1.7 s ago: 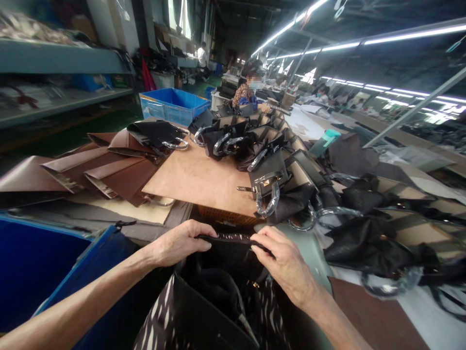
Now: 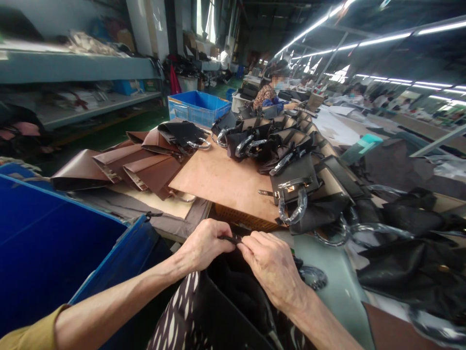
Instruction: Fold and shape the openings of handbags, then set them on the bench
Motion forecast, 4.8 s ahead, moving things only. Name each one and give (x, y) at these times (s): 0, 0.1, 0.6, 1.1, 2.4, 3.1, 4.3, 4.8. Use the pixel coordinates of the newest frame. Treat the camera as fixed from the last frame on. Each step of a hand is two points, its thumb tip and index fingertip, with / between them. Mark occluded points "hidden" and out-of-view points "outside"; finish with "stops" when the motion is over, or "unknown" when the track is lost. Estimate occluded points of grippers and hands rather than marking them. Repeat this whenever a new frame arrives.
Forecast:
black leather handbag: (234, 296) (234, 296) (237, 302) (264, 290) (233, 321) (223, 327) (221, 323) (221, 323)
left hand: (232, 247)/(234, 249) (232, 248)/(233, 249) (239, 260)/(231, 246) (235, 266)/(228, 232) (204, 297)/(211, 286) (210, 292)/(210, 290) (212, 279)/(205, 295) (211, 276)/(207, 291)
right hand: (244, 244)/(247, 254) (244, 244)/(247, 255) (240, 249)/(238, 254) (277, 226)/(281, 234) (277, 282)/(252, 248) (236, 266)/(238, 279) (235, 261)/(241, 268) (235, 259)/(242, 265)

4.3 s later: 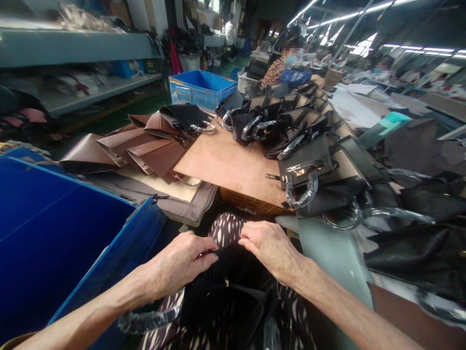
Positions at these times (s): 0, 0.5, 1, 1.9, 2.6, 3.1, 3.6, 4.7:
black leather handbag: (227, 296) (227, 295) (225, 298) (229, 293) (218, 290) (220, 290) (218, 292) (212, 298)
left hand: (217, 256)/(211, 270) (216, 253)/(213, 267) (238, 271)/(237, 246) (230, 256)/(239, 260) (229, 248)/(234, 251) (229, 250)/(229, 258) (232, 250)/(228, 261) (242, 251)/(234, 250)
right hand: (241, 241)/(247, 247) (241, 239)/(247, 245) (243, 239)/(243, 237) (265, 246)/(259, 230) (251, 233)/(247, 236) (253, 236)/(250, 238) (246, 242)/(238, 245) (239, 232)/(232, 240)

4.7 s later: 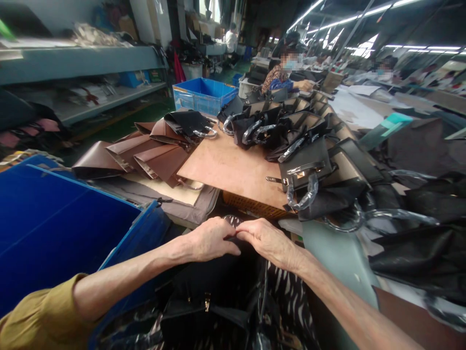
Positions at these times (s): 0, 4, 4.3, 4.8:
black leather handbag: (213, 296) (252, 269) (255, 268) (251, 267)
left hand: (241, 251)/(233, 250) (222, 239)/(239, 244) (230, 242)/(247, 248) (227, 241)/(244, 248)
right hand: (239, 233)/(232, 240) (298, 259)/(289, 243) (292, 258)/(286, 241) (290, 248)/(286, 254)

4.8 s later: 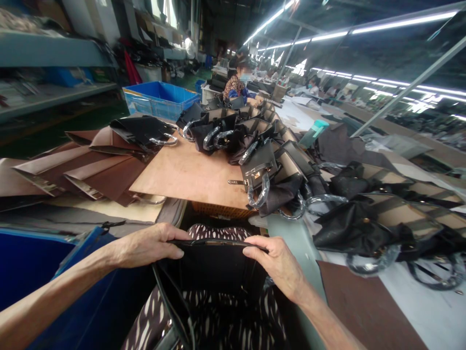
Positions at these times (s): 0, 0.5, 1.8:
left hand: (181, 259)/(199, 262) (184, 252)/(196, 259) (179, 256)/(190, 260)
right hand: (246, 249)/(243, 255) (245, 247)/(242, 244) (218, 242)/(219, 244)

